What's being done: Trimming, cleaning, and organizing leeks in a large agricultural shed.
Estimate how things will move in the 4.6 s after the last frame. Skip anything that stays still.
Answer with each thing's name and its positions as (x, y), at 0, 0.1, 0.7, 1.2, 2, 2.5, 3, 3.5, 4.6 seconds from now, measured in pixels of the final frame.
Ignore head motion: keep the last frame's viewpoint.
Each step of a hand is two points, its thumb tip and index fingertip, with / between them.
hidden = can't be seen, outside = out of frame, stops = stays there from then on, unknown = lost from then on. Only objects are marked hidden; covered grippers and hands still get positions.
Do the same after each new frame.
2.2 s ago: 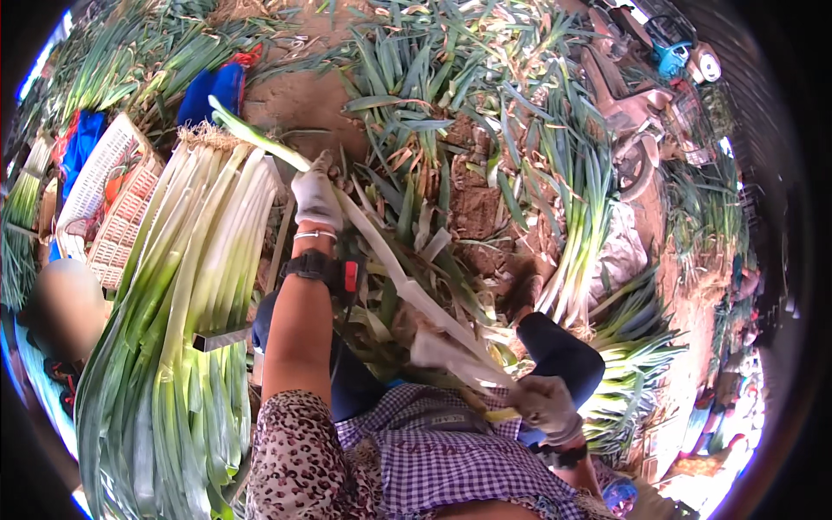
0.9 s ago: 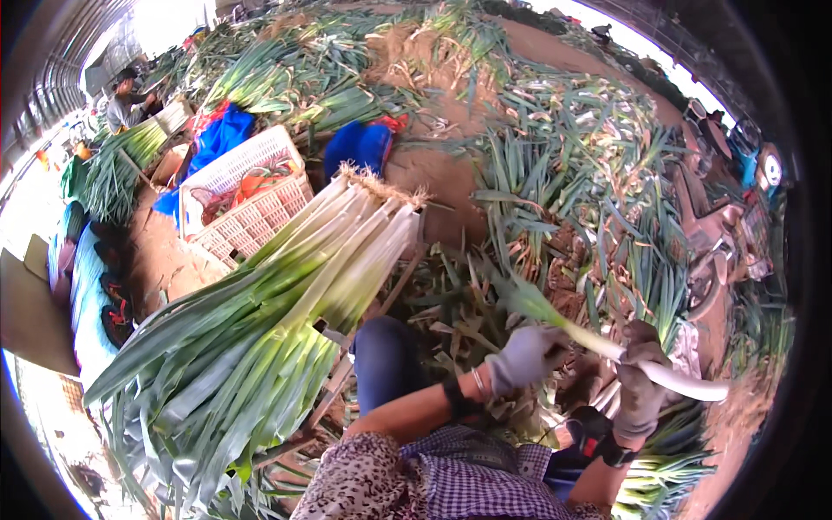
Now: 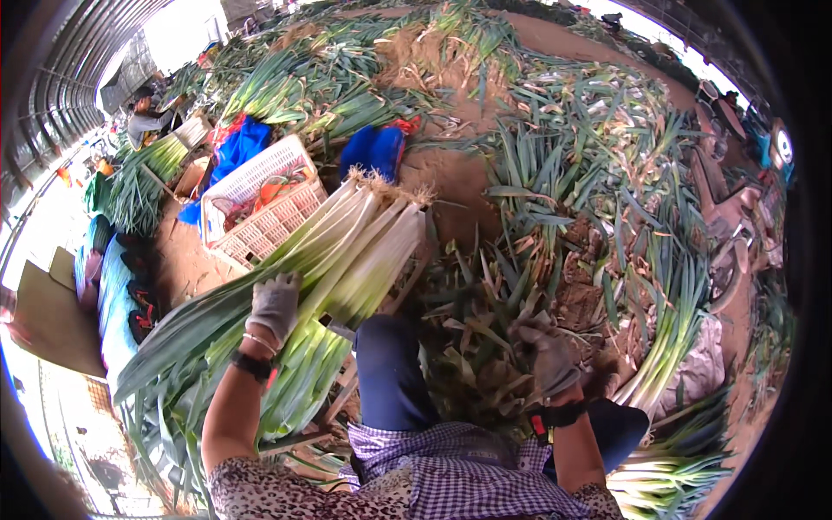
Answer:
leek with long white stalk: (289, 269) (290, 268) (292, 251) (293, 252) hidden hidden hidden hidden hidden
leek with long green leaves: hidden hidden hidden hidden (543, 239) (543, 239) (550, 246) (541, 273) (491, 257)
left hand: (277, 296)/(286, 274) (283, 291)/(291, 272) (301, 280)/(311, 260) (299, 278)/(307, 264) (490, 314)/(501, 300) (496, 319)/(503, 305) (494, 320)/(500, 307) (511, 260)/(515, 259) (487, 245)/(493, 244)
right hand: (518, 326)/(510, 323) (499, 319)/(490, 317) (333, 206)/(334, 185) (337, 221)/(339, 205) (539, 297)/(560, 297) (532, 274)/(547, 274) (546, 288)/(540, 288) (526, 357)/(526, 343) (502, 281)/(493, 280)

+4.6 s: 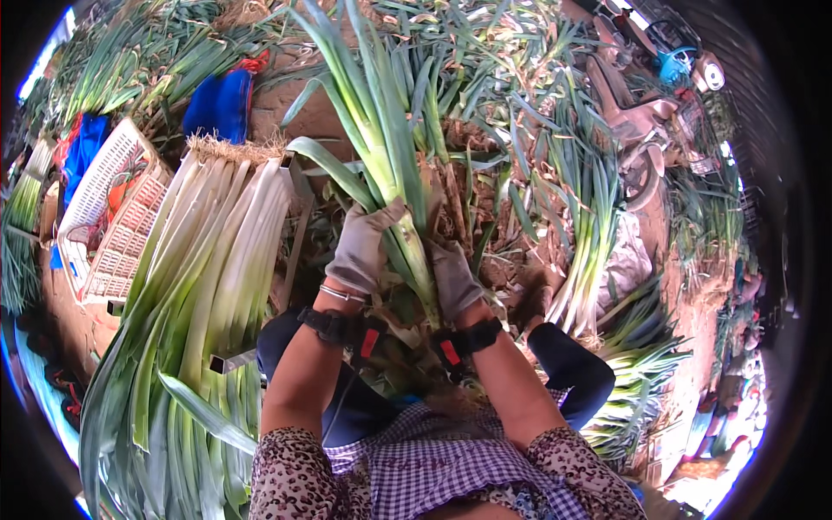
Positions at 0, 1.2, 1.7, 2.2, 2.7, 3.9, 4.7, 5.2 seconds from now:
leek with long green leaves: (395, 208) (397, 189) (386, 201) (381, 215) (340, 201) (393, 221) (490, 242) (550, 221)
left hand: (392, 199)/(398, 194) (375, 171)/(383, 176) (393, 194)/(400, 182) (382, 206)/(388, 186) (339, 177)/(345, 172) (379, 202)/(378, 206) (450, 245)/(451, 204) (518, 258)/(504, 240)
right hand: (418, 238)/(404, 236) (403, 245)/(411, 226) (400, 237)/(404, 220) (434, 260)/(442, 242) (412, 318)/(409, 306) (540, 391)/(530, 406) (600, 259)/(573, 252) (659, 249)/(648, 248)

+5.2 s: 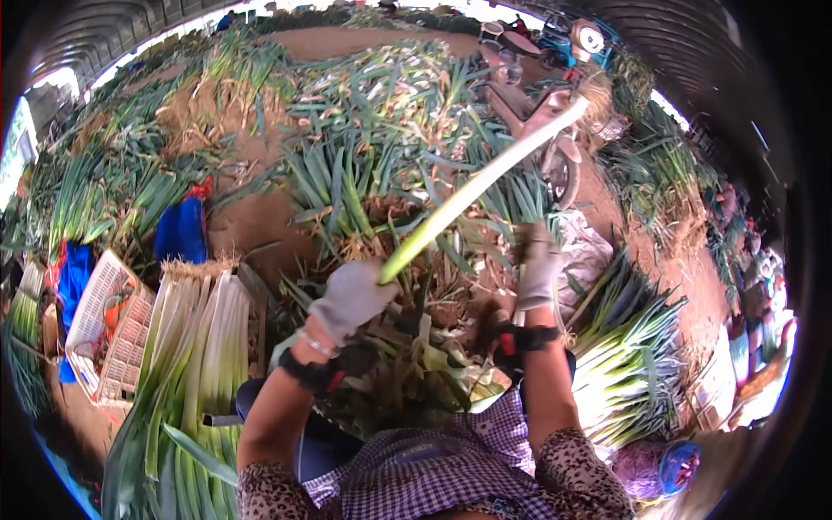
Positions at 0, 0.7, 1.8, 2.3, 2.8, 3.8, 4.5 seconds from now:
leek with long green leaves: (410, 250) (206, 194) (152, 382) (150, 376) (150, 376) hidden hidden
left hand: (391, 286)/(378, 277) (163, 216)/(169, 205) (150, 404)/(147, 383) (193, 428)/(189, 408) (171, 487)/(164, 479) (266, 385)/(259, 367) (349, 346)/(347, 333)
right hand: (532, 226)/(523, 231) (566, 193)/(561, 196) (385, 315)/(387, 318) (388, 329)/(386, 327) (363, 345)/(358, 339) (387, 322)/(385, 324) (385, 291)/(392, 289)

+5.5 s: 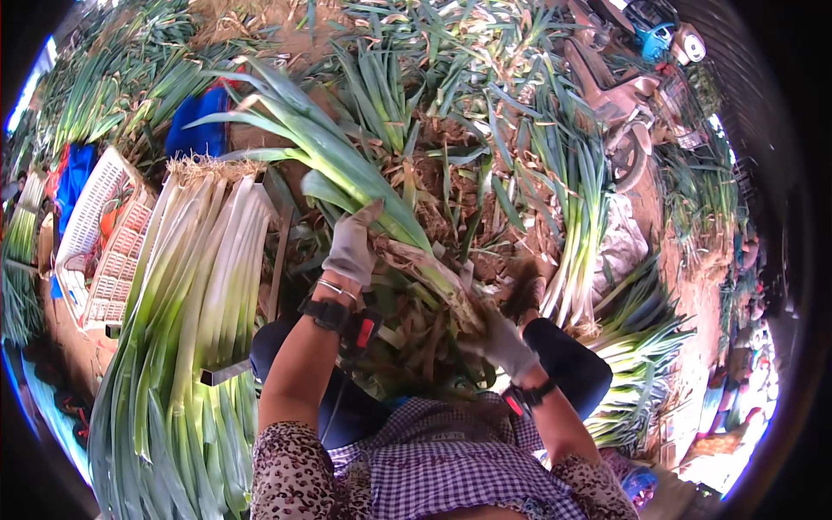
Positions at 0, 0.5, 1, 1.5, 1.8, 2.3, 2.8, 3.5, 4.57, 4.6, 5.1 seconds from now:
thick leek with branching leaves: (397, 224) (356, 227) (351, 230) (346, 228) (338, 205) (348, 222) (345, 211) (331, 214) (307, 214) (308, 215) (337, 209)
left hand: (370, 201)/(378, 200) (340, 211)/(343, 200) (322, 203)/(335, 198) (299, 182)/(317, 173) (296, 183)/(325, 176) (332, 206)/(346, 180) (334, 206)/(349, 193) (308, 197)/(326, 171) (286, 192)/(295, 181) (287, 192)/(295, 182) (343, 190)/(351, 198)
right hand: (448, 335)/(459, 299) (386, 260)/(379, 254) (383, 291)/(396, 270) (430, 298)/(443, 264) (392, 285)/(404, 255) (389, 258)/(387, 252) (345, 233)/(358, 190) (379, 277)/(394, 233) (407, 274)/(411, 267) (430, 276)/(430, 273) (393, 309)/(399, 288)

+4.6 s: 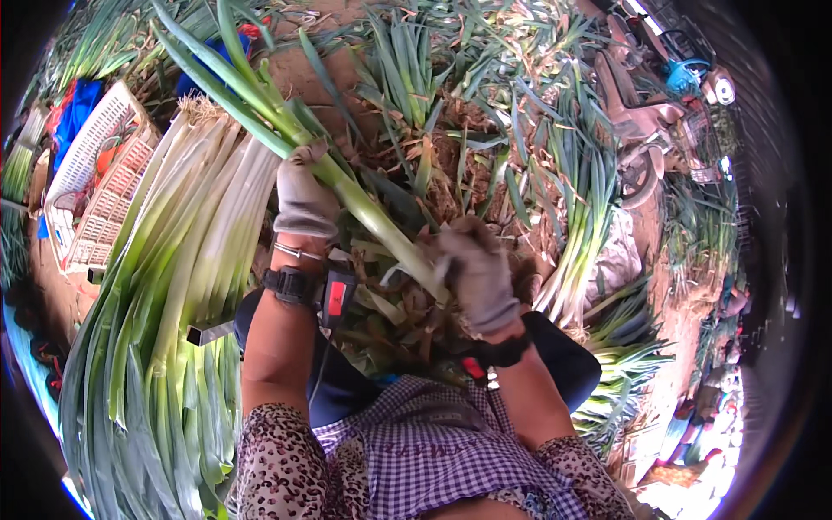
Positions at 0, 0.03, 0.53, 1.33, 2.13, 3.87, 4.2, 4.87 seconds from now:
thick leek with branching leaves: (328, 172) (328, 173) (364, 171) (335, 173) (410, 169) (376, 187) (483, 240) (592, 387)
left hand: (316, 143)/(327, 133) (317, 143)/(326, 134) (380, 151)/(385, 162) (336, 137)/(335, 145) (370, 121)/(379, 138) (349, 141)/(350, 150) (460, 164)/(457, 168) (564, 306)/(565, 298)
right hand: (434, 250)/(438, 244) (457, 255)/(455, 253) (408, 284)/(415, 263) (550, 376)/(542, 387) (476, 295)/(472, 281) (493, 322)/(486, 317) (521, 334)/(534, 307) (519, 387)/(524, 387)

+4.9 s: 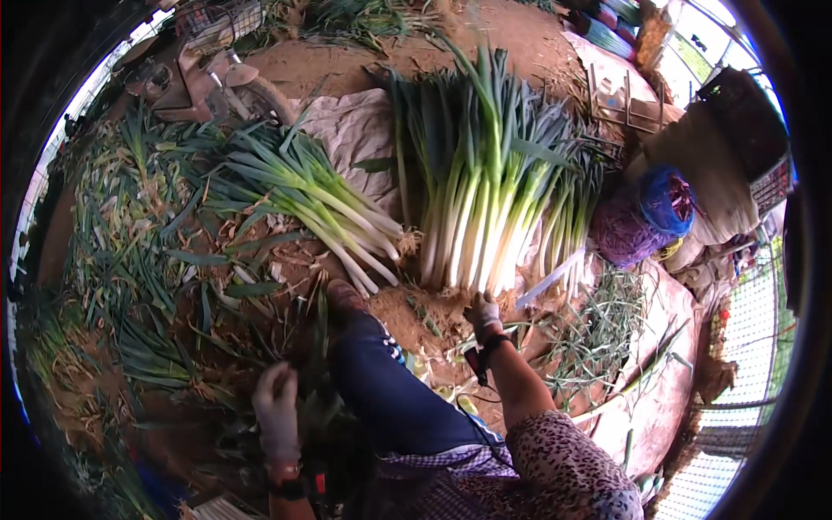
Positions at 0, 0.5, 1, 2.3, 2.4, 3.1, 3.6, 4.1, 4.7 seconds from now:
leek with broad leaves and dry skin: (174, 393) (174, 393) (174, 393) (218, 438) (220, 447) (215, 465) (221, 452) (205, 447) (214, 462)
left hand: (286, 376)/(281, 365) (246, 461)/(247, 455) (256, 494)/(249, 482) (183, 481)/(186, 467) (180, 487)/(182, 472) (190, 511)/(190, 503) (191, 501)/(192, 495) (185, 502)/(177, 495) (189, 517)/(178, 508)
right hand: (461, 309)/(464, 298) (457, 245)/(458, 230) (223, 389)/(225, 380) (281, 508)/(278, 494) (289, 512)/(285, 498) outside/(204, 513) (281, 482)/(261, 464) (227, 506)/(216, 491) (221, 500)/(210, 490)

